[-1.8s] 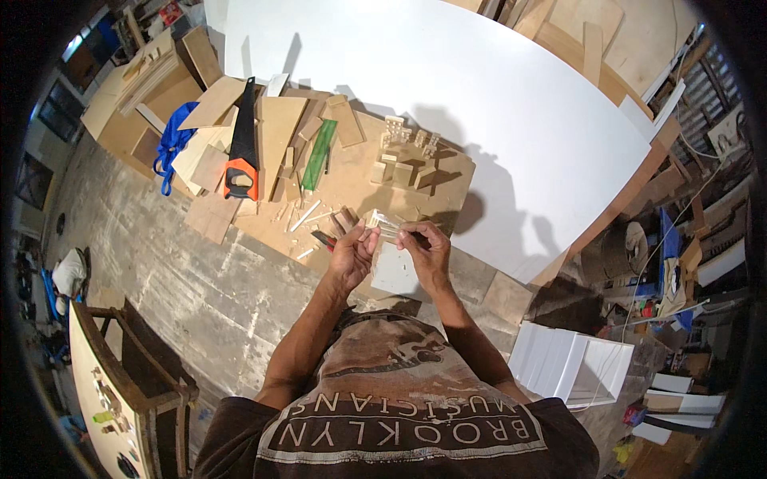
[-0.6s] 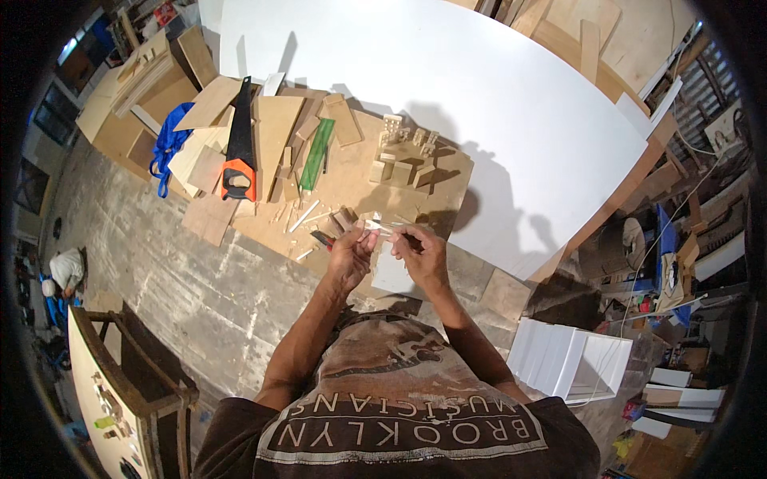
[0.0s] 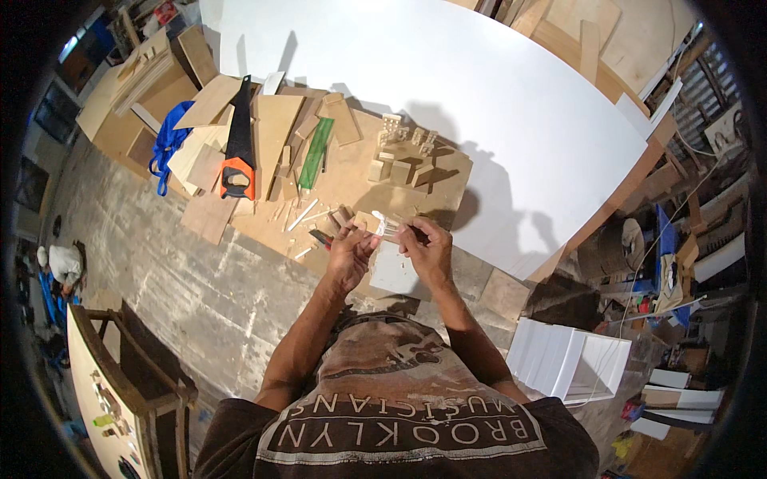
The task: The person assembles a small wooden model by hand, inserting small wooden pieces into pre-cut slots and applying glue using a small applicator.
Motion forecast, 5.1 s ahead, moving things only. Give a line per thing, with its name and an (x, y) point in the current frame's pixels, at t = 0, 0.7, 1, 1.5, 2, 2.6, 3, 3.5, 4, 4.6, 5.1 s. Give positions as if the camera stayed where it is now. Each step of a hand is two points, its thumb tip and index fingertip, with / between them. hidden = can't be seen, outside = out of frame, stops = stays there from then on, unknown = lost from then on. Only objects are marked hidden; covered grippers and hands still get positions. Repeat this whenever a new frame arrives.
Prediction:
thin glue applicator stick: (393, 223) (406, 227) (410, 241) (409, 227) (410, 230) hidden hidden hidden hidden hidden hidden
small pale wooden piece: (378, 226) (386, 232) (391, 232) (345, 223) hidden hidden hidden (409, 132) (414, 131) (412, 123) (414, 134)
left hand: (360, 230)/(361, 224) (371, 234)/(380, 227) (374, 233)/(381, 227) (360, 222)/(350, 215) (374, 199)/(367, 190) (368, 200)/(364, 188) (369, 202)/(365, 189) (285, 324)/(282, 321) (300, 356)/(299, 356) (295, 356)/(295, 359) (299, 360)/(299, 363)
right hand: (403, 228)/(401, 227) (416, 235)/(413, 239) (421, 242)/(419, 244) (430, 235)/(432, 234) (431, 244)/(429, 242) (408, 203)/(414, 190) (418, 165)/(419, 153) (413, 134)/(410, 125) (414, 135)/(412, 128) (414, 126)/(407, 124) (417, 136)/(413, 133)

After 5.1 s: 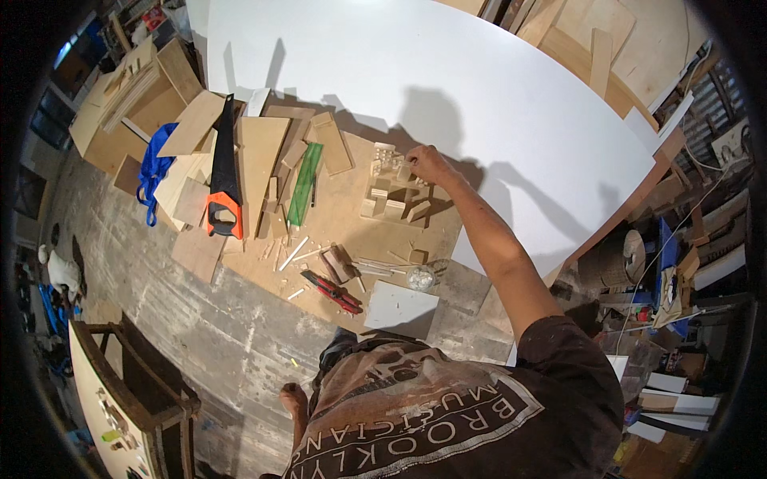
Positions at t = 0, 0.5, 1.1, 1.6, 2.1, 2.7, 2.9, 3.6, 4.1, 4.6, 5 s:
small pale wooden piece: (409, 162) (407, 161) (407, 161) (403, 157) (406, 158) (433, 135) (451, 156) (467, 269) (467, 301) (464, 303) hidden
left hand: (296, 386)/(296, 388) (297, 385)/(296, 386) (298, 385)/(297, 387) (296, 385)/(295, 385) (298, 381)/(297, 382) (296, 383)/(296, 384) (298, 382)/(298, 384) (306, 401)/(304, 397) (308, 368)/(308, 376) (293, 322)/(291, 320) (279, 329)/(276, 336)
right hand: (412, 163)/(407, 160) (410, 166)/(407, 163) (411, 167)/(407, 163) (408, 169)/(404, 156) (409, 168)/(408, 161) (418, 131)/(418, 131) (441, 152)/(441, 150) (463, 266)/(464, 259) (463, 300)/(464, 292) (462, 301)/(464, 298) (448, 289)/(452, 284)

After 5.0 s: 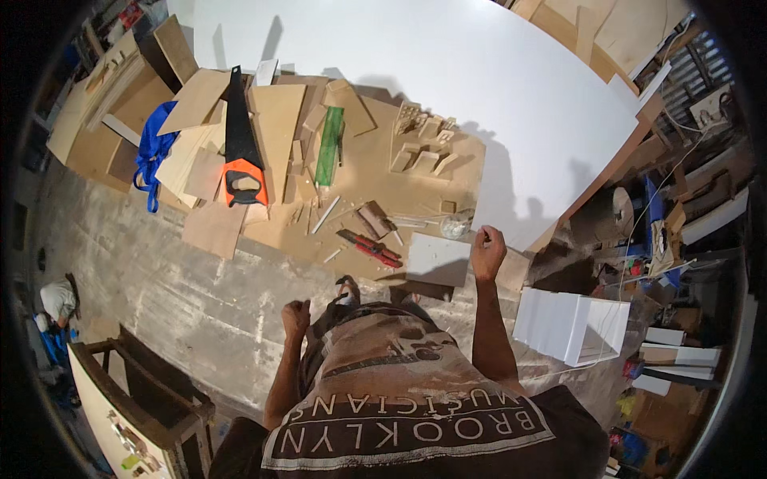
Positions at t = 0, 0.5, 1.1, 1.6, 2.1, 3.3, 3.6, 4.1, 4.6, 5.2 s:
red utility knife: (370, 248) (370, 248) (366, 243) (382, 252) (392, 203) stops
small pale wooden piece: hidden hidden hidden hidden hidden (434, 256) (431, 252) (431, 261) (421, 241) (434, 235)
left hand: (308, 302)/(305, 310) (321, 256)/(317, 250) (334, 259)/(332, 248) (368, 277)/(370, 267) (376, 273)/(379, 262) (427, 256)/(427, 254) (426, 254)/(427, 250) (424, 256)/(426, 254) (423, 242)/(421, 238) (429, 237)/(431, 229)
right hand: (481, 233)/(484, 228) (403, 241)/(406, 237) (384, 258)/(387, 246) (396, 264)/(397, 248) (402, 216)/(399, 208) (440, 256)/(438, 251) (438, 254)/(437, 247) (437, 264)/(433, 257) (465, 223)/(464, 214) (457, 226)/(453, 219)

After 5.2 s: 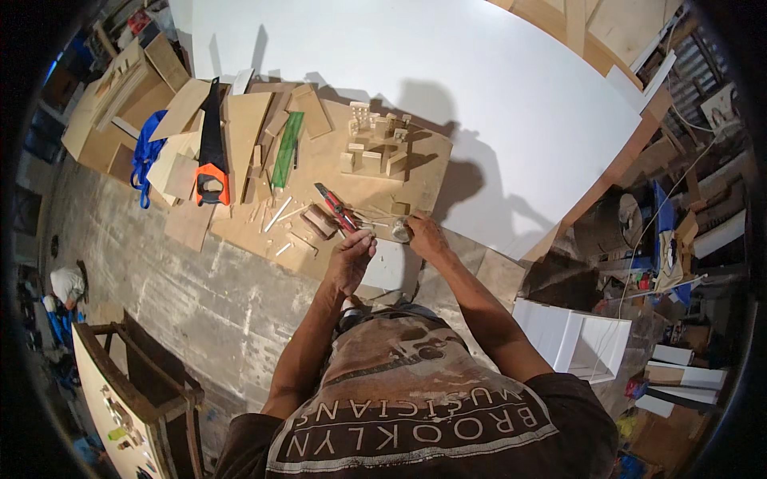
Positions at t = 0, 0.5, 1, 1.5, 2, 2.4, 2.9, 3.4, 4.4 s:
small pale wooden piece: (372, 238) (374, 232) (381, 230) (378, 229) (374, 229) (367, 229) (371, 157) (381, 138) (381, 128)
left hand: (365, 240)/(369, 232) (368, 235)/(369, 227) (372, 234)/(374, 226) (370, 234)/(372, 226) (365, 234)/(370, 226) (361, 228)/(364, 222) (374, 154)/(375, 153) (378, 133)/(378, 132) (375, 128)/(374, 129)
right hand: (411, 231)/(407, 222) (425, 232)/(422, 227) (414, 240)/(412, 231) (407, 239)/(408, 231) (423, 232)/(422, 225) (415, 231)/(416, 226) (415, 141)/(415, 137) (384, 122)/(380, 117) (385, 123)/(380, 119)

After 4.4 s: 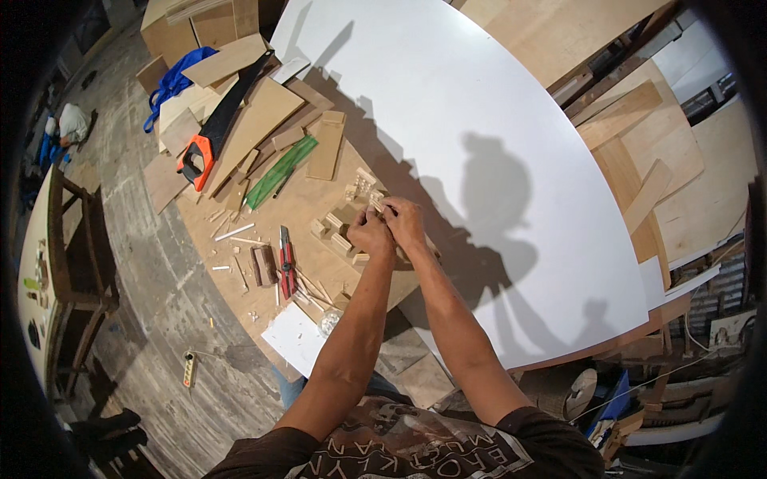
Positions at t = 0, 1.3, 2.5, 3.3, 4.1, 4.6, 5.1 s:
thin glue applicator stick: hidden hidden hidden hidden (341, 309) (337, 308) (332, 338)
small pale wooden piece: (379, 210) (379, 208) hidden hidden hidden (280, 320) (287, 320)
left hand: (372, 207)/(372, 205) (371, 207)/(376, 206) (251, 324)/(251, 320) (255, 313)/(258, 309) (265, 324)/(268, 320) (281, 323)/(283, 320) (282, 327)/(287, 319)
right hand: (385, 207)/(384, 200) (386, 207)/(385, 200) (388, 331)/(392, 324) (346, 355)/(352, 346) (348, 331)/(352, 324) (345, 326)/(349, 326) (347, 353)/(346, 350)

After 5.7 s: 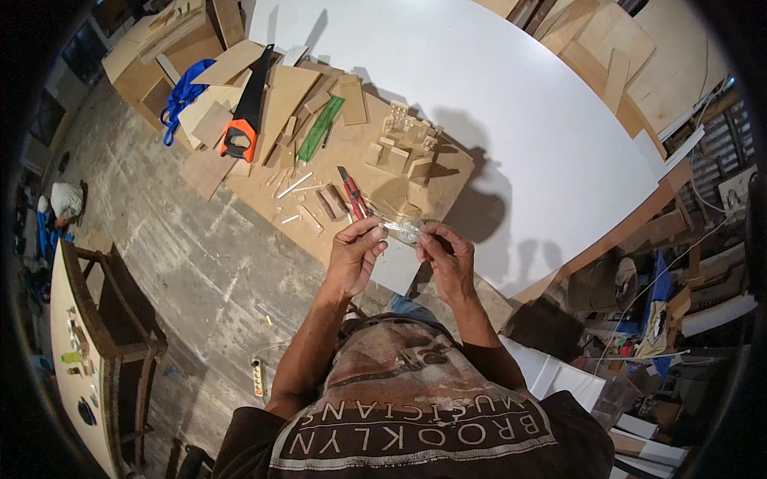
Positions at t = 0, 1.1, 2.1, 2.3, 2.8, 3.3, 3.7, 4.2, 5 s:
thin glue applicator stick: (401, 229) (429, 216) hidden hidden hidden hidden hidden hidden hidden
small pale wooden piece: (381, 225) (377, 224) (419, 139) stops
left hand: (376, 232)/(378, 220) (373, 232)/(376, 221) (418, 135)/(416, 136) (414, 134)/(413, 135) stops
right hand: (424, 238)/(422, 231) (447, 226)/(446, 223) (425, 125)/(421, 121) (421, 126)/(417, 123) (419, 128)/(416, 125) stops

